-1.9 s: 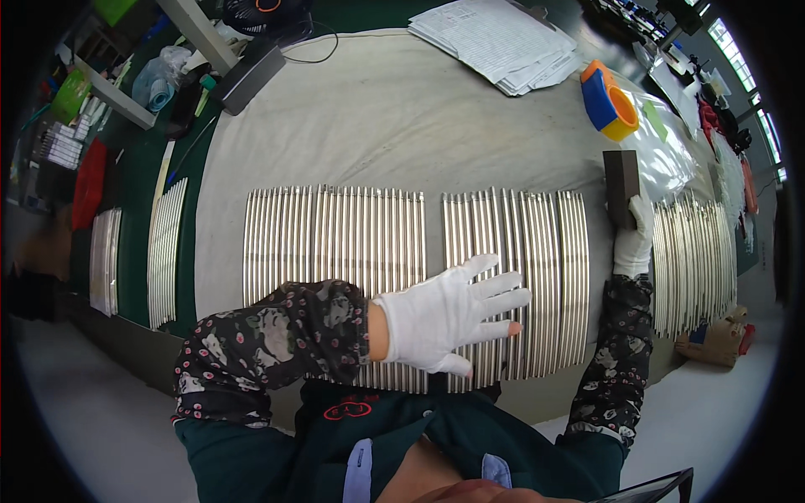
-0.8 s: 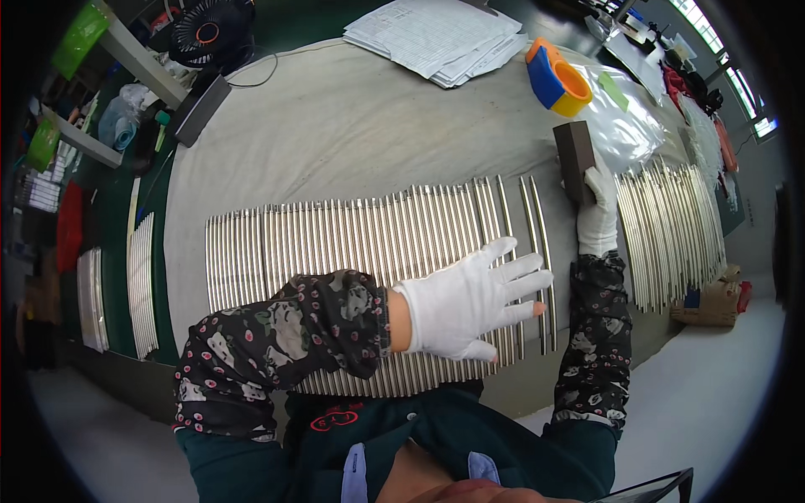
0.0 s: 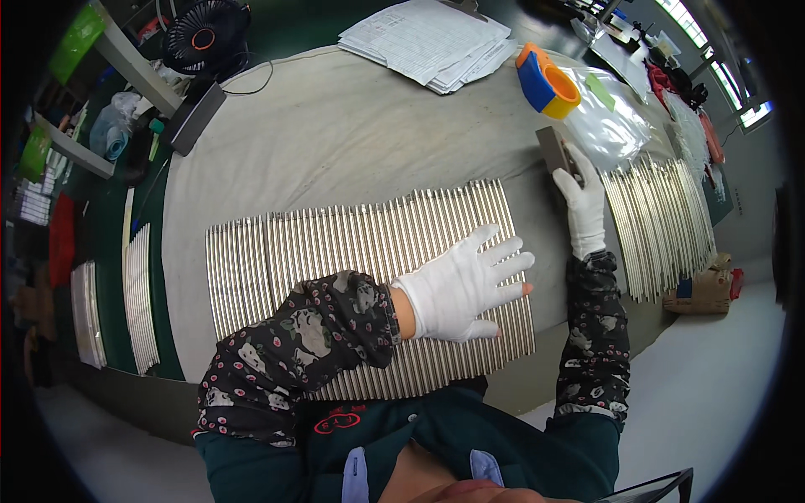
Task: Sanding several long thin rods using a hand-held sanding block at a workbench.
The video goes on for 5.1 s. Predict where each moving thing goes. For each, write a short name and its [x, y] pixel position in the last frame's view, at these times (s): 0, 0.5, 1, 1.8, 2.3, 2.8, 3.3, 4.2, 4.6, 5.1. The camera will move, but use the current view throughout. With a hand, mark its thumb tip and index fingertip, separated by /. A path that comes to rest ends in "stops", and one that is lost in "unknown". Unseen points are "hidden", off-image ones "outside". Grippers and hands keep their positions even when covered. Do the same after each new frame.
dark brown sanding block: [557, 156] [494, 190] [496, 191] [465, 179] [544, 165] [537, 157] stops
large batch of shiny metal rods: [370, 288] [363, 295] [363, 295] [363, 295] [372, 292] [388, 286] [388, 278] stops
left hand: [495, 333]/[524, 288] [504, 331]/[528, 281] [499, 329]/[523, 284] [491, 328]/[516, 283] [501, 330]/[529, 285] [524, 314]/[552, 264] [505, 357]/[533, 302] [500, 282]/[523, 230] [505, 281]/[527, 231] [496, 288]/[515, 232]
right hand: [560, 172]/[568, 142] [505, 215]/[513, 172] [502, 211]/[510, 174] [468, 203]/[475, 165] [544, 173]/[569, 142] [560, 214]/[558, 214] stops

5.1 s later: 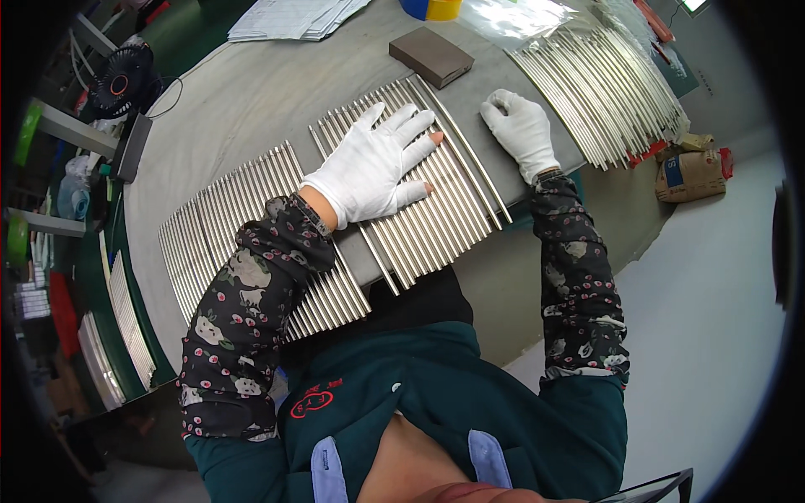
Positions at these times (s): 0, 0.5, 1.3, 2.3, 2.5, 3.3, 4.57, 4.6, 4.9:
large batch of shiny metal rods: [327, 218] [326, 219] hidden [315, 227] [313, 228] [317, 223] [334, 209] stops
right hand: [482, 104]/[485, 106] [482, 105]/[486, 107] [486, 101]/[490, 100] [500, 98]/[503, 100] [498, 97]/[501, 96] [388, 344]/[350, 324] [531, 191]/[543, 188] [533, 186]/[544, 183] [544, 133]/[551, 118]

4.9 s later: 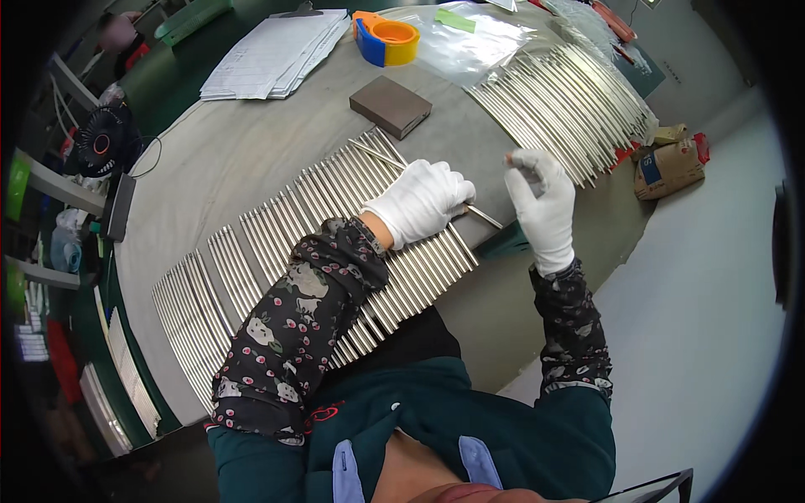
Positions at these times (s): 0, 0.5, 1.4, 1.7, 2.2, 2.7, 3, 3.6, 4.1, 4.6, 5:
dark brown sanding block: [390, 107] [418, 92] [506, 218] [542, 194] [552, 227] [500, 281] [455, 317] [539, 252] [534, 222] [529, 223] [525, 221]
single thin metal rod: [426, 182] [428, 182] [429, 179] [426, 181] [444, 198] [434, 195] [428, 194] hidden hidden hidden hidden
left hand: [462, 210]/[459, 205] [467, 208]/[460, 205] [464, 210]/[457, 204] [465, 209]/[458, 204] [451, 228]/[459, 223] [419, 203]/[428, 182] [420, 197]/[422, 183] [448, 239]/[445, 200] [476, 312]/[488, 251] stops
right hand: [503, 175]/[509, 159] [423, 117]/[421, 69] [515, 246]/[507, 201] [541, 220]/[542, 176] [544, 255]/[556, 206] [495, 315]/[499, 267] [460, 345]/[456, 299] [527, 279]/[544, 233] [525, 251]/[541, 200] [521, 252]/[536, 202] [518, 249]/[532, 200]

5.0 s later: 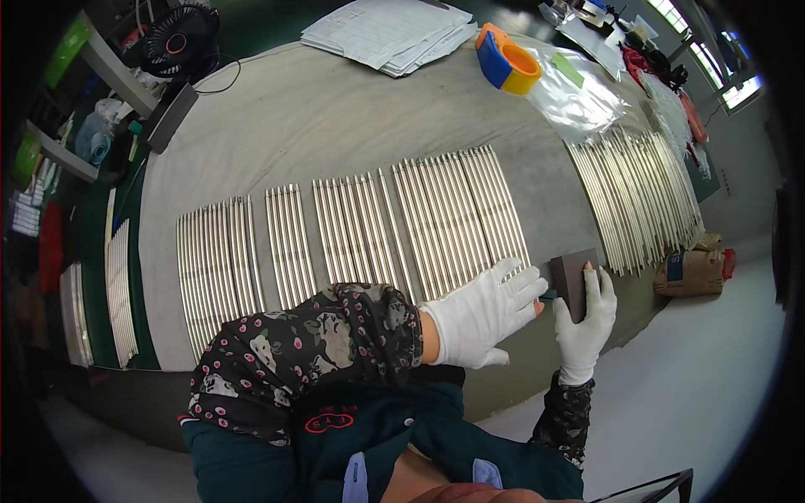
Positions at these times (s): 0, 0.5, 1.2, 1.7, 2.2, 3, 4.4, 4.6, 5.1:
dark brown sanding block: [576, 283] [560, 246] [528, 188] [501, 165] [467, 174] [538, 166] hidden hidden [536, 169]
large batch of shiny metal rods: [352, 263] [352, 265] [354, 272] [354, 272] [354, 272] [354, 272] [320, 263] [311, 260] [329, 256]
left hand: [506, 359]/[534, 302] [497, 363]/[527, 305] [502, 287]/[511, 241] [502, 291]/[513, 243] [499, 294]/[504, 251] [508, 285]/[522, 236] [237, 321]/[231, 268] [237, 325]/[231, 273] [236, 330]/[228, 278]

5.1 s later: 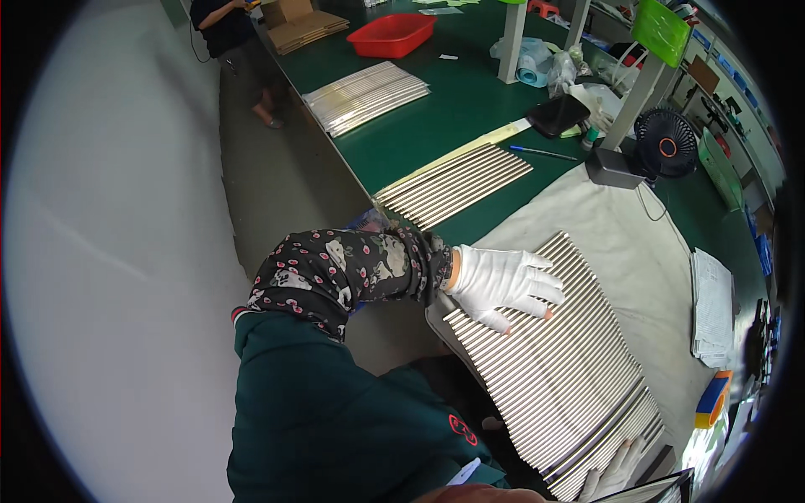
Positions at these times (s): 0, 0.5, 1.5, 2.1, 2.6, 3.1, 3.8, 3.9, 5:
left hand: [499, 335]/[548, 316] [486, 317]/[532, 296] [501, 461]/[564, 436] [508, 463]/[567, 439] [497, 454]/[564, 440] [499, 453]/[558, 444] [508, 469]/[560, 457] [508, 474]/[560, 459] [511, 411]/[548, 350]
right hand: [607, 467]/[625, 441] [570, 471]/[619, 445] [522, 483]/[583, 468] [526, 479]/[571, 467] [530, 482]/[575, 473] [538, 484]/[580, 472] [532, 487]/[580, 474] [531, 487]/[576, 473] [513, 464]/[562, 441]

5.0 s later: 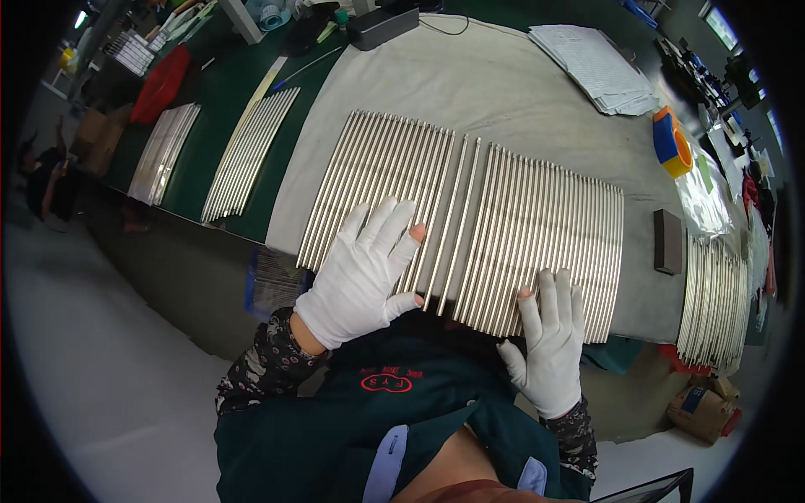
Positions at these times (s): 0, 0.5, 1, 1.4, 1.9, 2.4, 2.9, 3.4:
large batch of shiny metal rods: [472, 229] [466, 227] [467, 221] [467, 227] [478, 227] [477, 236] [472, 233] [485, 256]
left hand: [431, 305]/[419, 221] [449, 334]/[460, 252] [359, 221]/[352, 157] [358, 222]/[352, 156] [393, 269]/[403, 202] [489, 202]/[512, 158] [517, 187]/[533, 151] [519, 244]/[539, 192]
right hand: [498, 345]/[525, 289] [485, 343]/[511, 282] [420, 329]/[424, 261] [567, 282]/[598, 229] [452, 369]/[449, 296] [540, 214]/[559, 171] [533, 195]/[554, 172] [551, 249]/[580, 206]

